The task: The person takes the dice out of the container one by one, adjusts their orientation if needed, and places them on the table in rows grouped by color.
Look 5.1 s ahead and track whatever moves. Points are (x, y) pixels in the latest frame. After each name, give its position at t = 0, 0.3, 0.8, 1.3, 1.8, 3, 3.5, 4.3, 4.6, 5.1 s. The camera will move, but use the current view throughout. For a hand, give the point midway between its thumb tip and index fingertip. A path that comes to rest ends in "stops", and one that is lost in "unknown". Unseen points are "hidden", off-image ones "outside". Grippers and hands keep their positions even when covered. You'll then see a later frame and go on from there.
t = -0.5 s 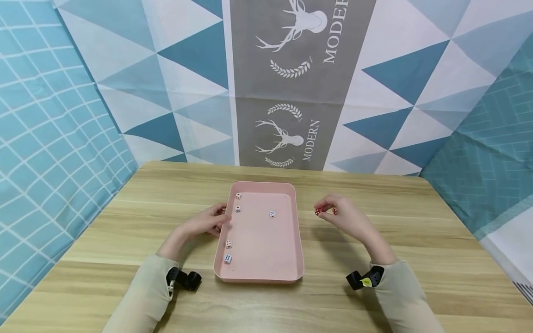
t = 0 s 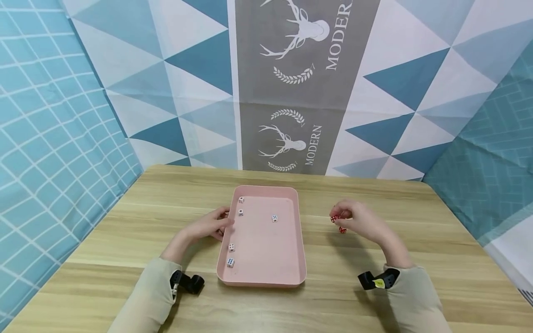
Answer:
red die: (333, 219) (343, 228) (345, 233) stops
white die: (274, 218) (274, 218) (274, 218) (274, 218) (274, 218) (274, 218) (276, 220) (281, 219) (286, 215) (303, 204)
right hand: (330, 222) (341, 231) (343, 236) (343, 236) (333, 221) (270, 219) (269, 222) (277, 224) (280, 217) (297, 205)

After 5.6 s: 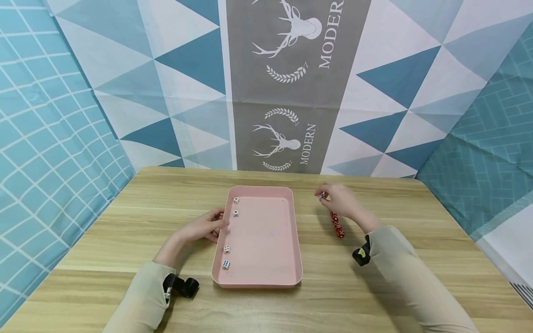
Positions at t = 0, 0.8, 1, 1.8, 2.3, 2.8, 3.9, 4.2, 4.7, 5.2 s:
white die: (321, 197) (340, 201) (342, 203) (344, 204) stops
white die: (226, 265) (226, 265) (226, 265) (226, 265) (226, 265) (226, 265) (226, 265) (225, 266) (239, 268) (252, 258)
right hand: (314, 198) (335, 202) (338, 203) (339, 205) (314, 205) (284, 220) (225, 269) (220, 272) (232, 272) (245, 262)

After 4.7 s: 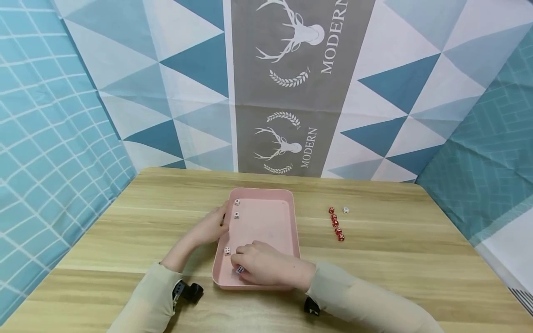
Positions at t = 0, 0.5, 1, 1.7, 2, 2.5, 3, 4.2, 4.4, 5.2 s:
white die: (240, 269) (253, 260) (272, 242) (300, 232) (313, 227) (329, 220) (347, 214) stops
right hand: (233, 273) (247, 264) (264, 247) (292, 235) (306, 230) (323, 222) (342, 217) (344, 217) (342, 215) (294, 215)

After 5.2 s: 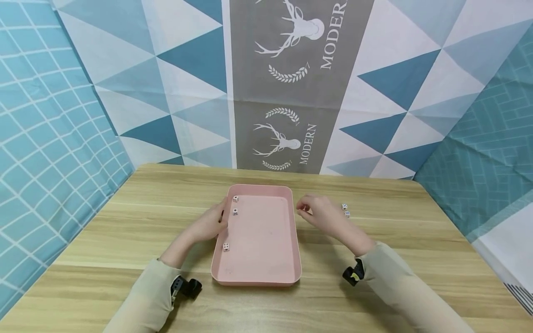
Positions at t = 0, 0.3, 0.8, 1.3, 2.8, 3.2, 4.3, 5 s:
white die: (236, 199) (236, 199) (236, 199) (236, 199) (246, 206) (250, 203) (286, 196) (316, 199)
right hand: (293, 212) (278, 202) (254, 195) (238, 198) (240, 209) (243, 204) (279, 196) (311, 199)

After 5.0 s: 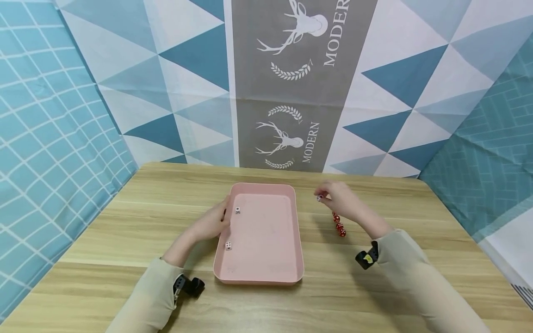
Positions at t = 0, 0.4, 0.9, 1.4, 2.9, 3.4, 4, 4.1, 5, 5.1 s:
white die: (319, 198) (340, 204) (350, 215) (352, 219) hidden (352, 219) stops
white die: (237, 210) (237, 210) (237, 210) (237, 210) (237, 210) (237, 210) (237, 210) (237, 210) (246, 210) (249, 207)
right hand: (313, 199) (337, 204) (348, 215) (349, 220) (279, 192) (256, 190) (234, 205) (233, 209) (242, 214) (244, 211)

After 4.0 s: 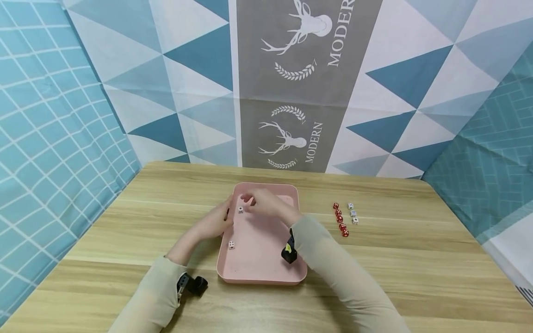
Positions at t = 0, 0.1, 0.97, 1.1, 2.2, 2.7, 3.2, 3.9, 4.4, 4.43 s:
white die: (241, 210) (241, 210) (250, 209) (252, 207) (288, 206) (307, 209) (332, 207) (359, 221) (358, 227) (358, 227)
right hand: (238, 205) (236, 209) (245, 213) (247, 210) (282, 207) (299, 211) (326, 208) (355, 223) (356, 228) (356, 228)

